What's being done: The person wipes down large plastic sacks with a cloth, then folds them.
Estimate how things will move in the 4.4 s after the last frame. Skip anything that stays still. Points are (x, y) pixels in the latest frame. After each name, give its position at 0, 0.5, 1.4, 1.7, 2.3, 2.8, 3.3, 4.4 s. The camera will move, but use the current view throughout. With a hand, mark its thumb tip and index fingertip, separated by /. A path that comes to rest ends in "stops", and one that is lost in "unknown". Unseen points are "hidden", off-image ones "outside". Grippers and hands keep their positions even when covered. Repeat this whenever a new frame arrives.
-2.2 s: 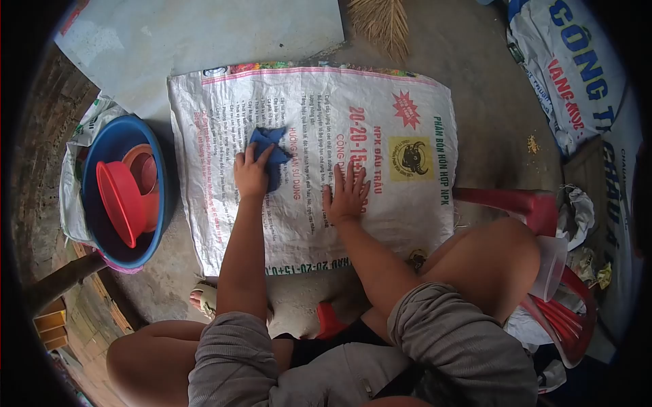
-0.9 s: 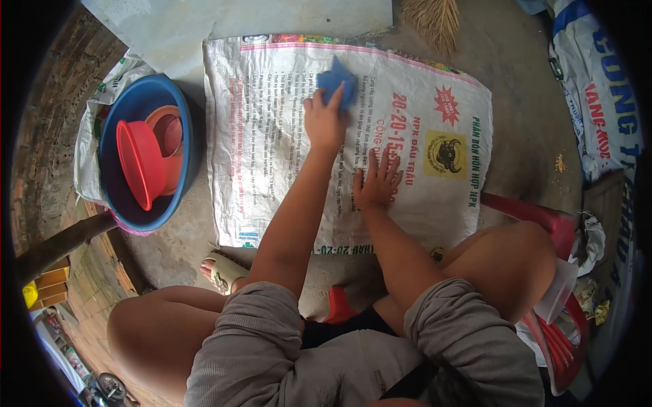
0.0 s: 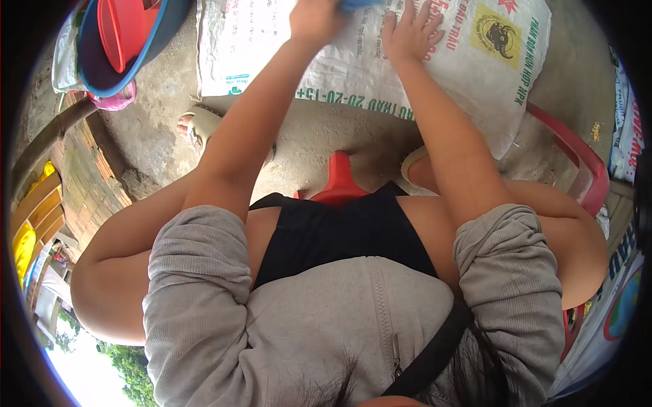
blue cloth: (357, 3) (251, 35) (275, 42) (282, 44) (441, 19) outside outside outside
left hand: (340, 12)/outside (233, 43)/(246, 20) (253, 44)/(264, 24) (271, 23)/(267, 6) (344, 0)/outside (342, 11)/outside (338, 14)/outside unknown
right hand: (387, 19)/outside (389, 20)/outside (385, 21)/(405, 1) (383, 21)/(397, 3) outside (458, 24)/(455, 7) outside outside

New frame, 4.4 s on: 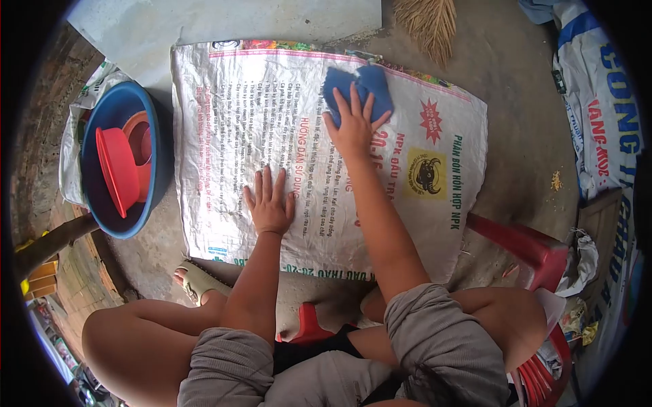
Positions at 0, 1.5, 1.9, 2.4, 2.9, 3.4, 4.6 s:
blue cloth: (359, 92) (298, 190) (409, 196) (330, 179) (266, 189) (285, 188) (266, 130)
right hand: (328, 115)/(336, 91) (315, 213)/(303, 195) (406, 219)/(412, 201) (343, 183)/(344, 170) (353, 153)/(354, 145) (337, 181)/(356, 162) (335, 181)/(354, 162)

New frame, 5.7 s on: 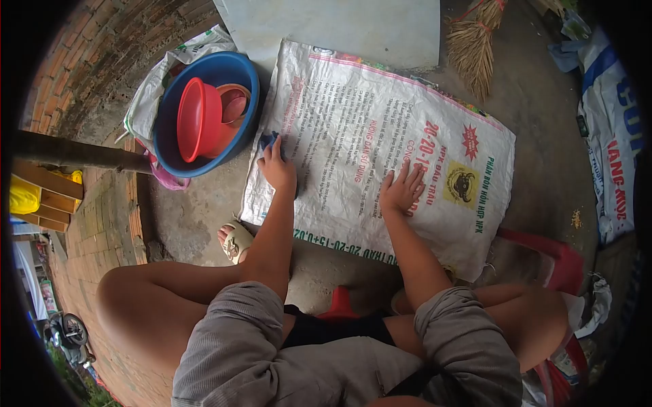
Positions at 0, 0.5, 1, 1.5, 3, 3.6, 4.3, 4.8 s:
blue cloth: (270, 144) (304, 163) (386, 162) (389, 138) (486, 180) (369, 142) (374, 153) (382, 138)
left hand: (285, 159)/(284, 137) (308, 185)/(318, 167) (368, 127)/(380, 123) (373, 162)/(367, 145) (372, 159)/(368, 139) (372, 130)/(365, 114) (374, 181)/(373, 149) (372, 153)/(388, 138)
right hand: (392, 174)/(409, 161) (396, 176)/(410, 161) (382, 124)/(388, 117) (376, 150)/(381, 130) (471, 183)/(481, 171) (377, 122)/(385, 107) (393, 162)/(411, 146) (391, 166)/(408, 148)

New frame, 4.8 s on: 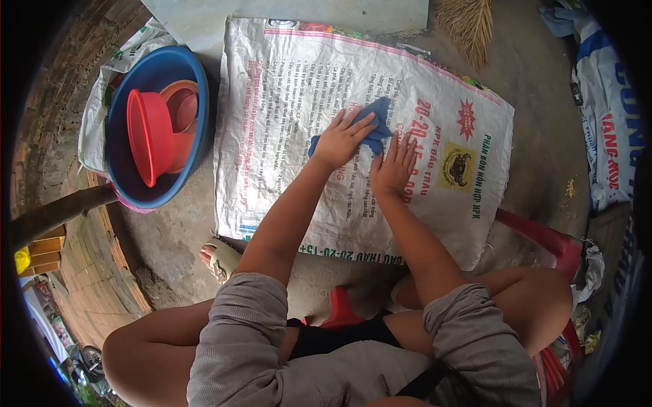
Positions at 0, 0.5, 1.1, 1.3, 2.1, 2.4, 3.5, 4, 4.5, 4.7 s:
blue cloth: (367, 124) (254, 73) (301, 132) (316, 170) (186, 246) stops
white NPK fertilizer sack: (359, 151) (359, 151) (359, 151) (359, 151) (367, 148) (381, 161) (439, 124) (445, 139) (384, 145) (384, 144)
white and blue PERFECT sack: hidden hidden hidden hidden hidden hidden (353, 106) (326, 107) (78, 190) (108, 171)
left hand: (356, 143)/(374, 124) (252, 95)/(251, 70) (287, 152)/(298, 130) (302, 186)/(314, 165) (228, 194)/(216, 192) (253, 170)/(251, 164) (352, 172)/(334, 163) (297, 156)/(298, 146) (61, 268)/(64, 254) (72, 259)/(77, 243)

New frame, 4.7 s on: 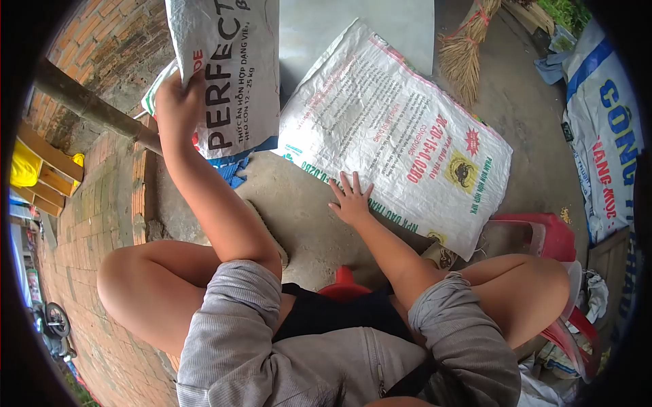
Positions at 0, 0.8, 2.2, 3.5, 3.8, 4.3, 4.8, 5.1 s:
white NPK fertilizer sack: (395, 140) (425, 162) (425, 162) (410, 167) (408, 168) (400, 167) (401, 167) (384, 166)
white and blue PERFECT sack: (229, 71) (330, 137) (333, 137) (439, 129) (439, 129) (438, 127) (408, 158) (385, 181)
left hand: (201, 72)/(204, 74) (300, 157)/(296, 153) (296, 132)/(275, 119) (392, 150)/(389, 143) (359, 157)/(343, 135) (361, 168)/(343, 163) (358, 169)/(353, 162) (333, 171)/(331, 170)
right hand: (331, 205)/(333, 181) (379, 182)/(387, 168) (372, 183)/(386, 167) (436, 159)/(429, 162) (407, 157)/(418, 159) (416, 153)/(421, 157) (420, 158)/(421, 158) (391, 157)/(398, 153)

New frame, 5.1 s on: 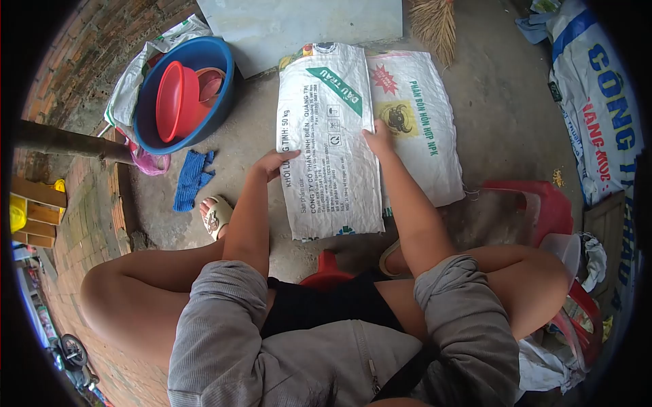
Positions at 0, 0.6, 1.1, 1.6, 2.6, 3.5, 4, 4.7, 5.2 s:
white NPK fertilizer sack: (357, 140) (343, 125) (388, 127) (385, 126) (368, 73) (349, 130) stops
white and blue PERFECT sack: (355, 160) (300, 228) (381, 219) (373, 217) (347, 191) (343, 227) stops
left hand: (300, 153)/(299, 151) (302, 99)/(298, 93) (420, 161)/(414, 134) (357, 127)/(348, 125) (333, 105)/(326, 93) (353, 134)/(348, 111) (349, 145)/(346, 123) unknown
right hand: (363, 129)/(371, 124) (329, 132)/(336, 114) (430, 102)/(429, 107) (412, 141)/(417, 139) (410, 107)/(409, 100) (358, 121)/(367, 100) (351, 130)/(359, 111) (349, 134)/(359, 114) (316, 93)/(317, 79)

